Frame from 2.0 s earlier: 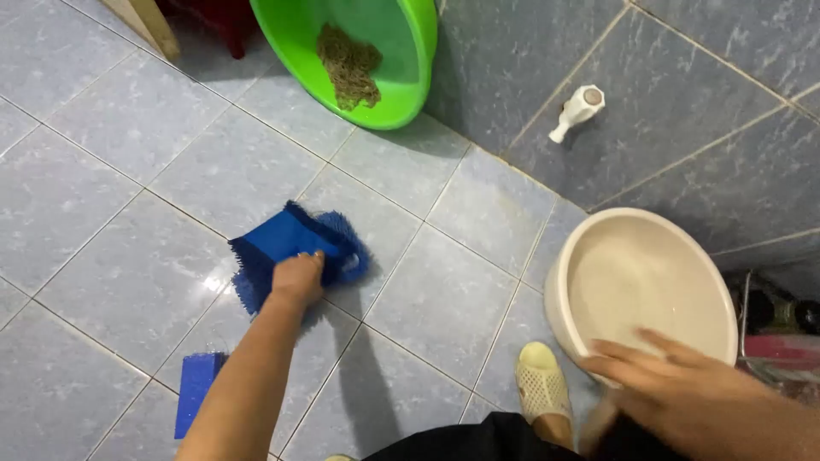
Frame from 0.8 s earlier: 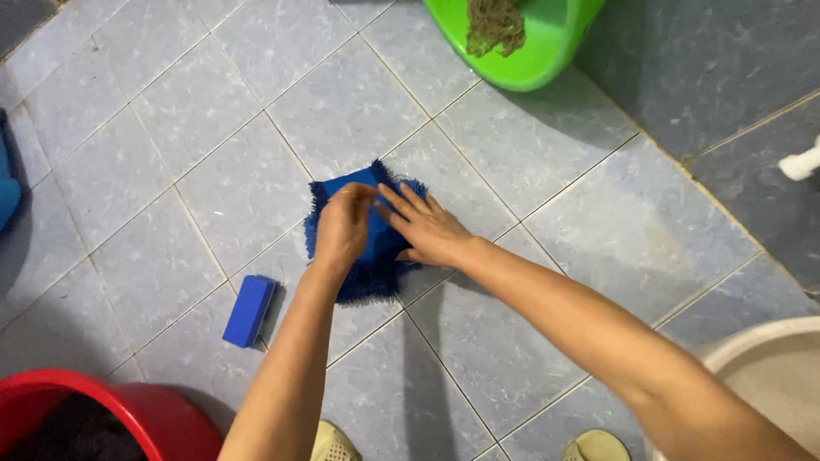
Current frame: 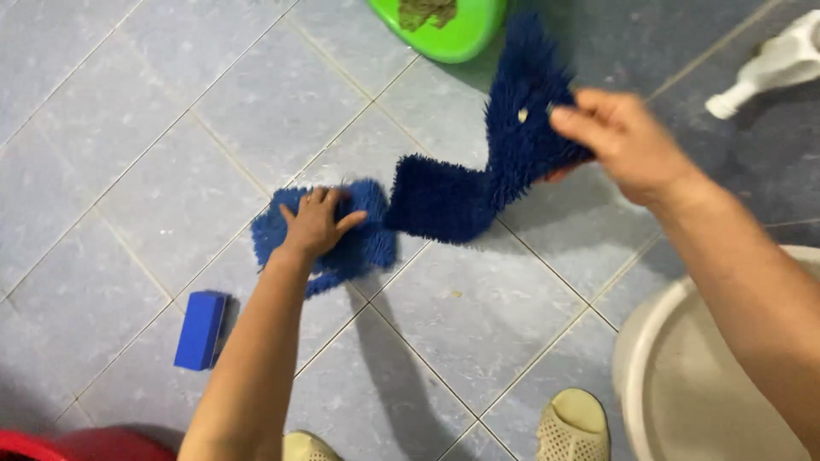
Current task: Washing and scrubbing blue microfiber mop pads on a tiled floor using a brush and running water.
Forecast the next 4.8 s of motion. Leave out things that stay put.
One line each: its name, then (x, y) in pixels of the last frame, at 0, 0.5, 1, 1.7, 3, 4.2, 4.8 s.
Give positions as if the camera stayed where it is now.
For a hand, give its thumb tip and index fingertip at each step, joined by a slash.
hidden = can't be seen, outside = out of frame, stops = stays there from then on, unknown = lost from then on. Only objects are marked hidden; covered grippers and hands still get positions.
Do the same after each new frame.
dark navy mop pad: (493, 173) (499, 172) (378, 79) (497, 175) (500, 175) (467, 187) (469, 186)
lighter blue shaggy mop pad: (327, 233) (289, 336) stops
blue scrub brush: (201, 330) (201, 330) (201, 330) (201, 330) (201, 330) (187, 330) (439, 240)
left hand: (367, 223)/(349, 202) (403, 225)/(380, 201) (300, 240)/(286, 237) (384, 199)/(365, 191) (465, 233)/(477, 209) (216, 347)/(176, 343) (466, 259)/(424, 235)
right hand: (550, 120)/(544, 135) (530, 137)/(577, 149) (500, 56)/(475, 32) (619, 191)/(630, 181) (621, 155)/(626, 154) (597, 188)/(614, 195) (600, 199)/(613, 203)

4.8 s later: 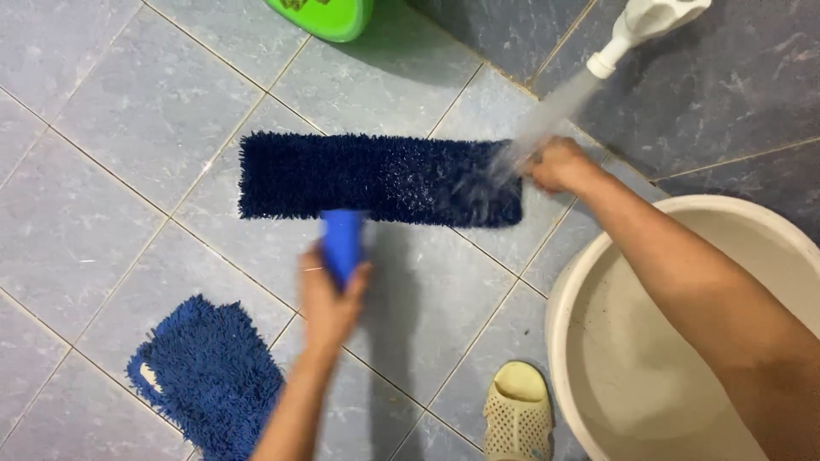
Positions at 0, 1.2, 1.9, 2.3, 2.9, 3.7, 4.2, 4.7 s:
dark navy mop pad: (381, 179) (406, 173) (397, 173) (402, 177) (404, 183) (435, 184) (432, 187) (426, 179)
blue scrub brush: (341, 248) (300, 154) (308, 117) (490, 146) (438, 137) (294, 155) (425, 169) (501, 180)
left hand: (373, 265)/(328, 244) (326, 185)/(305, 150) (340, 145)/(311, 100) (492, 179)/(482, 132) (444, 172)/(434, 124) (329, 173)/(300, 136) (434, 205)/(421, 157) (505, 211)/(490, 175)
right hand: (512, 177)/(526, 179) (531, 170)/(544, 174) (521, 170)/(541, 170) (525, 181)/(541, 169) (527, 184)/(546, 171) (548, 179)/(566, 151) (547, 181)/(569, 157) (554, 178)/(560, 172)

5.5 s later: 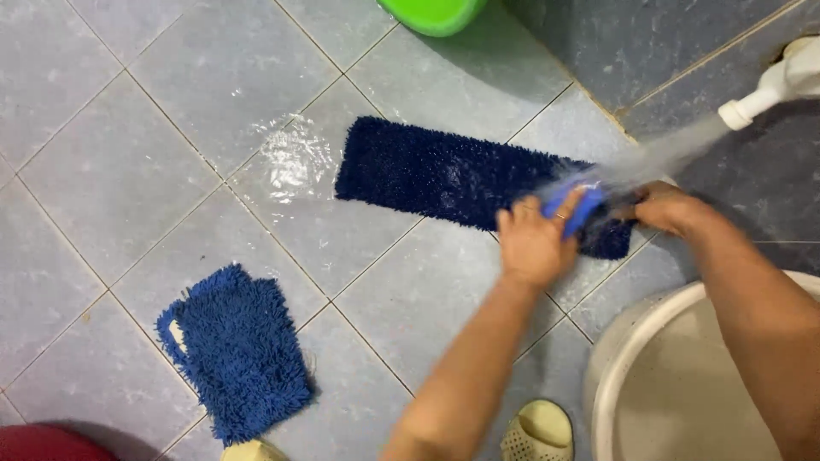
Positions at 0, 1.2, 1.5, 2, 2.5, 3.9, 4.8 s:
blue scrub brush: (571, 210) (446, 172) (497, 198) (517, 188) (234, 208) (383, 125) (408, 141)
left hand: (563, 239)/(571, 184) (454, 205)/(442, 208) (489, 230)/(499, 181) (507, 221)/(504, 186) (283, 213)/(235, 190) (409, 149)/(386, 103) (426, 162)/(397, 139)
right hand: (613, 215)/(619, 210) (610, 214)/(634, 191) (611, 216)/(629, 200) (609, 217)/(623, 209) (612, 216)/(632, 207) (603, 219)/(623, 208) (606, 216)/(616, 204)

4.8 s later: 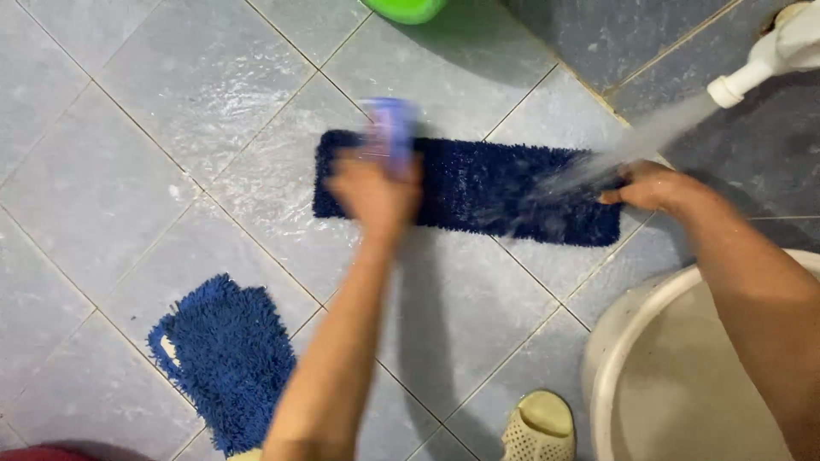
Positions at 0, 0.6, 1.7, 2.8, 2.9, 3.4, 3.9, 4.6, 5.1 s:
dark navy mop pad: (466, 187) (455, 187) (430, 189) (459, 210) (489, 207) (495, 220) (544, 181) stops
blue scrub brush: (388, 134) (291, 160) (462, 164) (494, 173) (523, 165) (421, 223) (537, 164) (495, 124) (431, 137)
left hand: (408, 156)/(376, 134) (314, 173)/(269, 144) (433, 231)/(426, 205) (513, 225)/(505, 222) (516, 235)/(514, 232) (444, 241)/(390, 208) (539, 193)/(517, 140) (494, 149)/(485, 104) (453, 166)/(436, 127)
right hand: (598, 199)/(609, 186) (595, 196)/(617, 180) (460, 204)/(483, 155) (484, 181)/(514, 159) (506, 180)/(536, 159) (534, 223)/(541, 188) (555, 224)/(570, 193) (554, 228)/(560, 173) (556, 224)/(561, 172)

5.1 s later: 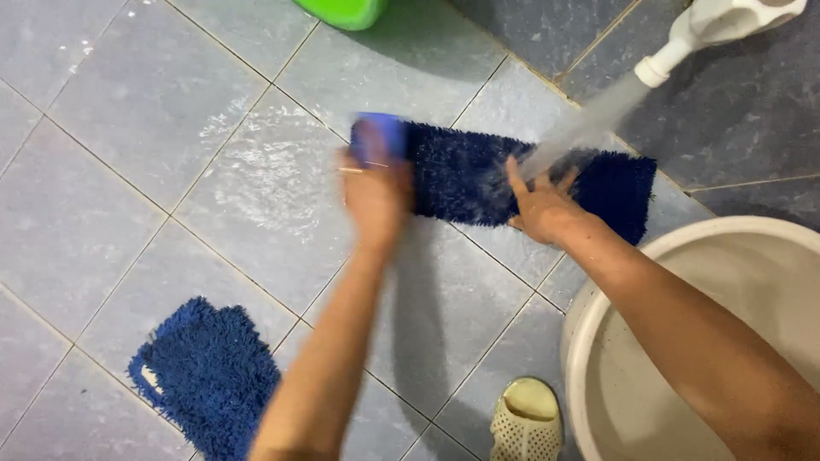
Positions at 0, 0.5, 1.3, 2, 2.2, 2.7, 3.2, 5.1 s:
dark navy mop pad: (500, 179) (496, 181) (325, 87) (415, 174) (425, 169) (437, 166) (433, 175) (426, 173)
blue scrub brush: (379, 143) (227, 201) (248, 246) (334, 207) (478, 170) (435, 140) (207, 160) (474, 306)
white faucet knob: (766, 5) (766, 5) (766, 5) (766, 5) (766, 5) (766, 5) (766, 5) outside
left hand: (406, 170)/(382, 133) (266, 206)/(223, 180) (276, 255)/(224, 228) (365, 223)/(332, 188) (483, 197)/(476, 150) (429, 164)/(423, 113) (251, 158)/(203, 132) (420, 200)/(430, 174)
right hand: (513, 216)/(513, 165) (511, 221)/(513, 163) (431, 40)/(445, 57) (494, 193)/(504, 154) (491, 212)/(498, 171) (511, 214)/(503, 161) (516, 216)/(502, 167) outside

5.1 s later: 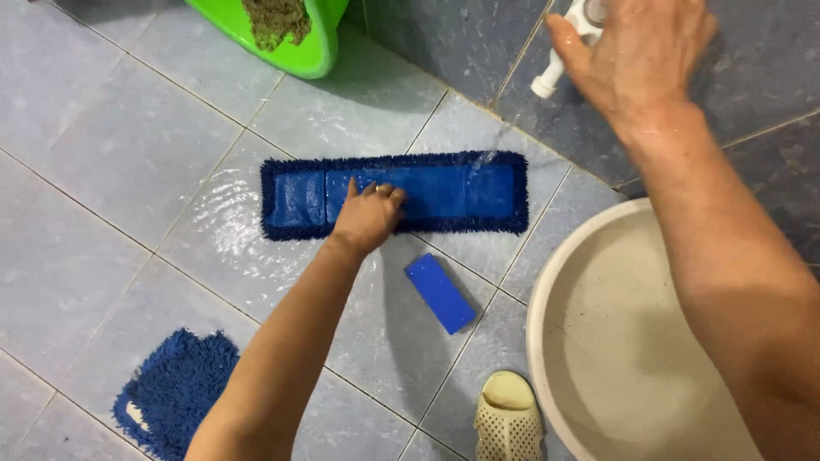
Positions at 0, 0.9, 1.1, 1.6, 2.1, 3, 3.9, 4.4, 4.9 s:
dark navy mop pad: (395, 195) (390, 208) (382, 216) (386, 219) (390, 175) (418, 149) (369, 149) (352, 212) (389, 181)
left hand: (392, 219)/(398, 196) (367, 154)/(377, 180) (365, 166)/(371, 193) (330, 134)/(345, 162) (398, 179)/(368, 161) (373, 199)/(378, 205) (321, 144)/(345, 140) (353, 166)/(361, 187) (342, 177)/(303, 151)
right hand: (555, 20)/(604, 18) (432, 197)/(414, 159) (414, 215)/(385, 179) (381, 170)/(370, 191) (402, 127)/(402, 150) (416, 147)/(401, 107) (361, 180)/(378, 138) (342, 262)/(323, 235) (440, 100)/(410, 120)

